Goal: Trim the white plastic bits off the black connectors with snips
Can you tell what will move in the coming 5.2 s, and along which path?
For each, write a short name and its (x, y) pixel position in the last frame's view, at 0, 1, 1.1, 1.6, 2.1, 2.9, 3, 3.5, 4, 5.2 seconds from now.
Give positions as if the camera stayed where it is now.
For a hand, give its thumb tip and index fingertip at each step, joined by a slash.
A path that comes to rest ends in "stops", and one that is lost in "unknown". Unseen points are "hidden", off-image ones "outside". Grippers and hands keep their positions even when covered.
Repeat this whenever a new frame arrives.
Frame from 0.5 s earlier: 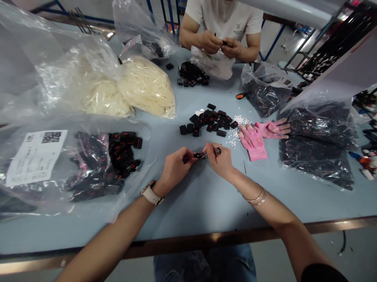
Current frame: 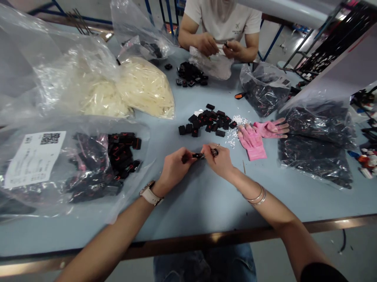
small metal snips: (212, 153) (212, 154) (211, 154) (214, 152) (215, 151) (213, 153) (213, 153) (221, 149) (210, 150) hidden
black plastic connector: (197, 156) (197, 156) (197, 156) (198, 156) (198, 156) (198, 155) (198, 155) (196, 153) (194, 147) hidden
left hand: (194, 158)/(190, 160) (194, 159)/(189, 160) (194, 158)/(189, 160) (194, 158)/(190, 160) (194, 158)/(190, 160) (194, 158)/(190, 160) (194, 158)/(190, 160) (194, 156)/(189, 157) (190, 151)/(184, 149) (199, 163)/(199, 165)
right hand: (203, 147)/(202, 156) (202, 148)/(201, 156) (201, 148)/(201, 157) (206, 145)/(204, 154) (206, 145)/(204, 154) (203, 147)/(203, 156) (204, 146)/(204, 156) (211, 142)/(207, 143) (199, 147)/(197, 145) (187, 141)/(179, 129)

